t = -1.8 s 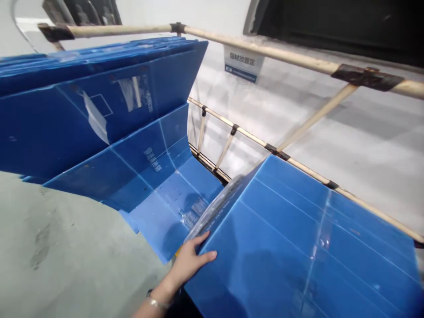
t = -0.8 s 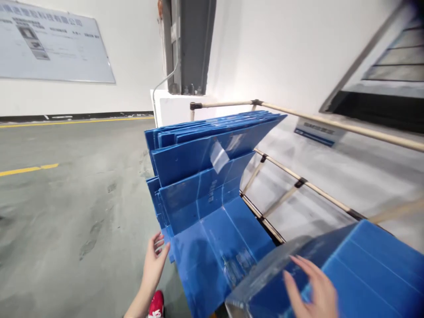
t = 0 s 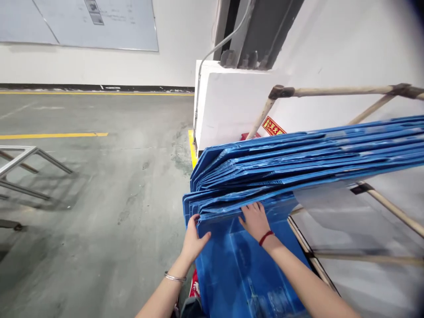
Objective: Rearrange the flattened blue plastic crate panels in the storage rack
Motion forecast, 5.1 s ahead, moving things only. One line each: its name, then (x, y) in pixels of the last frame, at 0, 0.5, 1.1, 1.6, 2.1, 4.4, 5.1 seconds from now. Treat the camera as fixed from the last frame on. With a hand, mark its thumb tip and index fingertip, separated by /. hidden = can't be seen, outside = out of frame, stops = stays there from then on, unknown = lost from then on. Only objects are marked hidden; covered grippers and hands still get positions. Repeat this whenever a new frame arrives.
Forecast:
bunch of bent blue crate panels: (238, 238) (252, 226) (252, 225) (269, 232) (274, 238) (269, 254) (258, 228)
stack of tall blue crate panels: (298, 155) (298, 155) (298, 155) (298, 155) (298, 155) (274, 177) (263, 133)
left hand: (209, 234)/(200, 217) (218, 220)/(209, 220) (238, 234)/(213, 190) (241, 240)/(226, 215) (237, 235)/(228, 226) (251, 213)/(260, 200) (252, 137)/(251, 130)
right hand: (244, 216)/(239, 206) (263, 209)/(261, 206) (296, 216)/(299, 198) (295, 222)/(290, 217) (348, 220)/(342, 204) (372, 249)/(359, 255) (344, 244)/(336, 247)

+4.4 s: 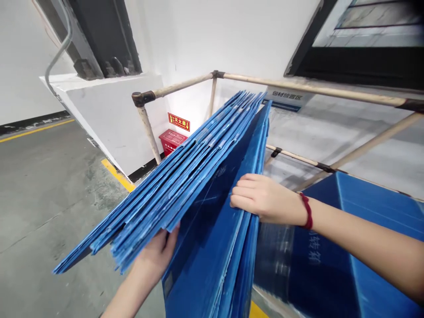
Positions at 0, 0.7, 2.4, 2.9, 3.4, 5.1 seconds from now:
bunch of bent blue crate panels: (222, 225) (211, 216) (219, 223) (206, 215) (228, 208) (232, 195)
small bunch of blue crate panels: hidden (158, 210) (158, 210) (158, 210) (169, 192) (183, 177)
stack of tall blue crate panels: (176, 181) (141, 149) hidden (137, 144) (167, 131) (167, 131)
left hand: (177, 229)/(179, 210) (127, 162)/(124, 153) unknown
right hand: (239, 201)/(239, 208) (232, 203)/(231, 209) (238, 221)/(230, 224) (240, 219)/(226, 220) (248, 225)/(239, 226) (245, 213)/(244, 219)

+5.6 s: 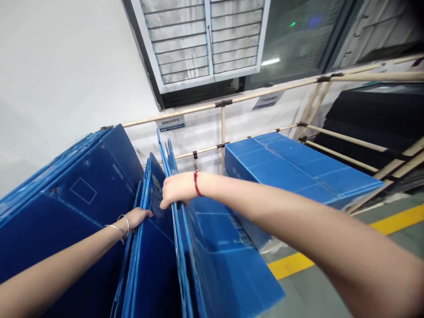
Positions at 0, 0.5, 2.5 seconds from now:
bunch of bent blue crate panels: (199, 238) (183, 249) (157, 215)
small bunch of blue crate panels: (140, 234) hidden (109, 206)
right hand: (186, 202)/(174, 206) (166, 238)/(155, 239) (98, 227)/(108, 233)

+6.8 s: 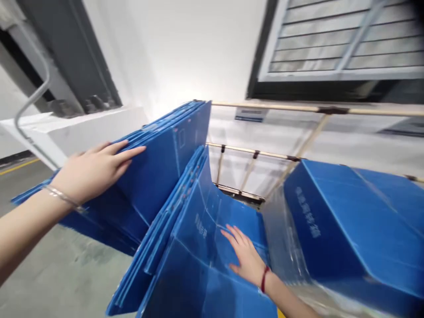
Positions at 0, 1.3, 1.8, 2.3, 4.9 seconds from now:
bunch of bent blue crate panels: (202, 243) (200, 236) (214, 202) (227, 192) hidden
small bunch of blue crate panels: (162, 230) (162, 230) (176, 216) (178, 209) (185, 203)
right hand: (236, 266)/(223, 234) (210, 214)/(193, 207) (210, 218)/(195, 208) (216, 213)/(210, 209) unknown

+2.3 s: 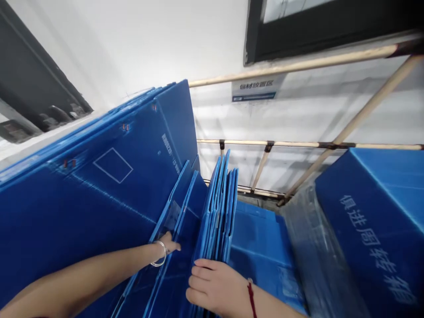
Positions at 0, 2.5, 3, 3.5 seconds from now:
bunch of bent blue crate panels: (222, 243) hidden (234, 217) (220, 229)
small bunch of blue crate panels: (169, 238) (181, 223) (176, 208) (182, 218)
left hand: (179, 249)/(173, 237) (178, 252)/(177, 236) (161, 236)/(166, 222) (180, 246)/(182, 231)

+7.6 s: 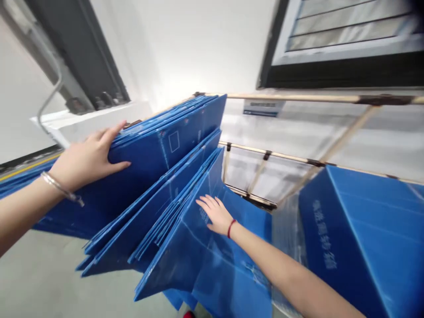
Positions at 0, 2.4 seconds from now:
bunch of bent blue crate panels: (199, 234) (191, 196)
stack of tall blue crate panels: (132, 163) (148, 148)
left hand: (131, 155)/(121, 121) (154, 156)/(151, 145)
right hand: (211, 225)/(198, 202) (194, 171)/(203, 154)

